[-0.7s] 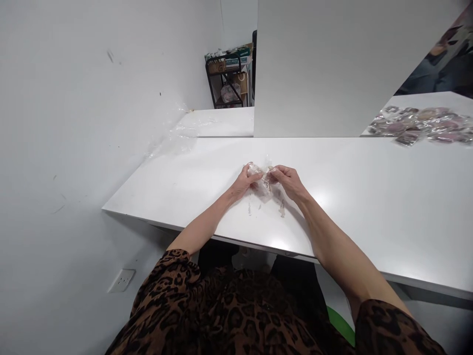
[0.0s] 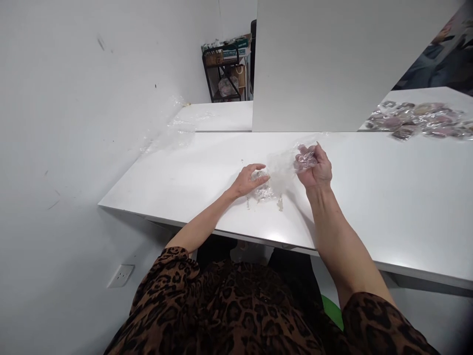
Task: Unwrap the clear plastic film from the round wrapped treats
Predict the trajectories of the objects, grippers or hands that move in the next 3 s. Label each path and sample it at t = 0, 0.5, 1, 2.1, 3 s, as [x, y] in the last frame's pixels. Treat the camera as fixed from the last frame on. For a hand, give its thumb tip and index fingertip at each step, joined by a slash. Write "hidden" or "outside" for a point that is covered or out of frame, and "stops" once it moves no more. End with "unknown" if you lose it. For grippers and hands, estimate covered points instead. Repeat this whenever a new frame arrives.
clear plastic film: [282, 172] [293, 172] [273, 174] [310, 187] [279, 194]
left hand: [268, 177]/[266, 169] [270, 185]/[266, 184] [262, 160]/[253, 167] [280, 177]/[279, 177] [250, 192]/[247, 175]
right hand: [315, 139]/[309, 154] [346, 144]/[340, 148] [293, 152]/[295, 148] [351, 203]/[348, 209] [300, 182]/[312, 189]

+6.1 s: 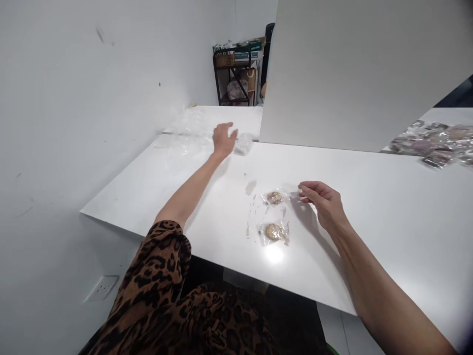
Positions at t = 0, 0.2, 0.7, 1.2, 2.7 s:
clear plastic film: [243, 144] [246, 141] [247, 155] [276, 193] [309, 199]
left hand: [237, 128]/[230, 121] [253, 150]/[250, 138] [241, 151]/[236, 149] [266, 178]/[265, 183] [249, 177]/[244, 173]
right hand: [300, 187]/[301, 186] [298, 187]/[298, 187] [262, 233]/[257, 219] [280, 205]/[289, 177] [336, 168]/[316, 176]

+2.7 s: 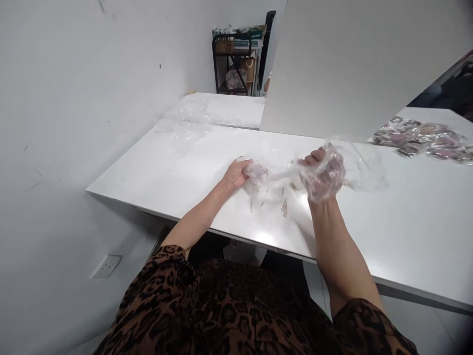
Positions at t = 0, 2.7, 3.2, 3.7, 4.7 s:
round golden wrapped treat: [274, 207] [274, 207] [274, 207] [274, 207] [304, 177]
clear plastic film: [307, 173] [277, 197] [255, 136] [192, 105] [188, 115]
right hand: [331, 146]/[313, 155] [241, 129]/[246, 142] [321, 145]/[322, 146] [321, 159]/[325, 158] [291, 178]/[297, 176]

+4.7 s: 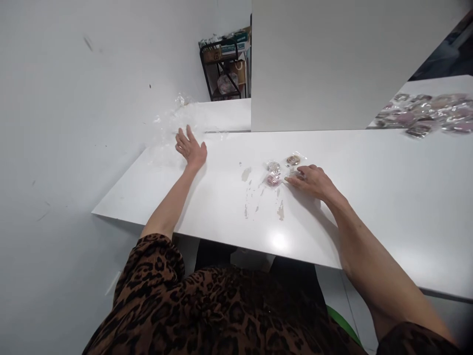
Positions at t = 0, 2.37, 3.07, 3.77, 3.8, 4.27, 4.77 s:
clear plastic film: [179, 128] [223, 113] stops
round pink wrapped treat: [273, 179] [275, 172] [272, 170] [277, 172] [278, 172] [319, 190] hidden
round pale purple wrapped treat: [273, 168] [273, 168] [272, 165] [278, 168] [279, 169] [322, 187] hidden
left hand: [206, 143]/[189, 128] [280, 174]/[277, 167] [276, 173]/[272, 163] [282, 184]/[278, 152] [282, 185]/[280, 152] [285, 179]/[286, 158] [283, 174]/[283, 158]
right hand: [287, 178]/[295, 175] [417, 89]/[421, 92] unknown

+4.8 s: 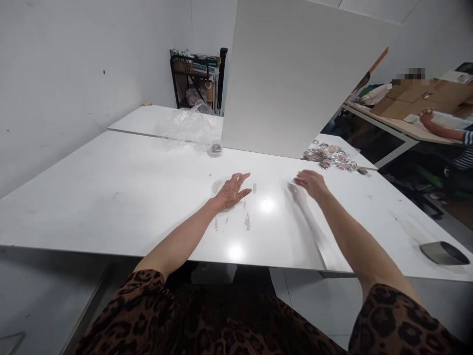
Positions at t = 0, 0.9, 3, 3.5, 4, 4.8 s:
clear plastic film: [215, 149] [216, 156] [226, 184] [244, 198] [242, 197] [248, 184]
round dark brown wrapped treat: hidden hidden hidden [237, 175] [246, 179] [248, 178]
left hand: [250, 189]/[249, 174] [221, 165]/[219, 162] [218, 161]/[219, 160] [233, 190]/[238, 168] [231, 169]/[241, 175] unknown

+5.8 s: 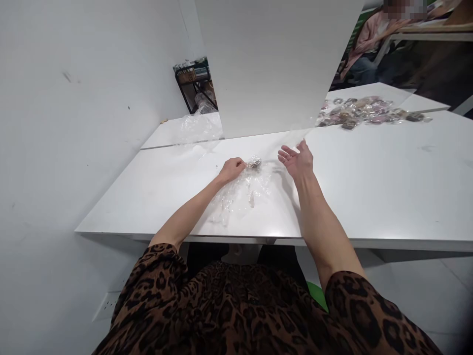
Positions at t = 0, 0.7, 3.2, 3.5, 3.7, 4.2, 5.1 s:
clear plastic film: [242, 187] [238, 190] [206, 186] [179, 154] [180, 151] [181, 148] [182, 147]
round dark brown wrapped treat: [255, 166] [247, 164] hidden [235, 172] stops
left hand: [246, 167]/[244, 170] [233, 175]/[233, 177] [222, 163]/[220, 163] [189, 146]/[183, 138] unknown
right hand: [303, 132]/[294, 139] [263, 152]/[269, 151] [236, 164]/[239, 155] [261, 157]/[266, 152] [261, 159]/[265, 155] [256, 160]/[258, 159] [248, 180]/[247, 175]

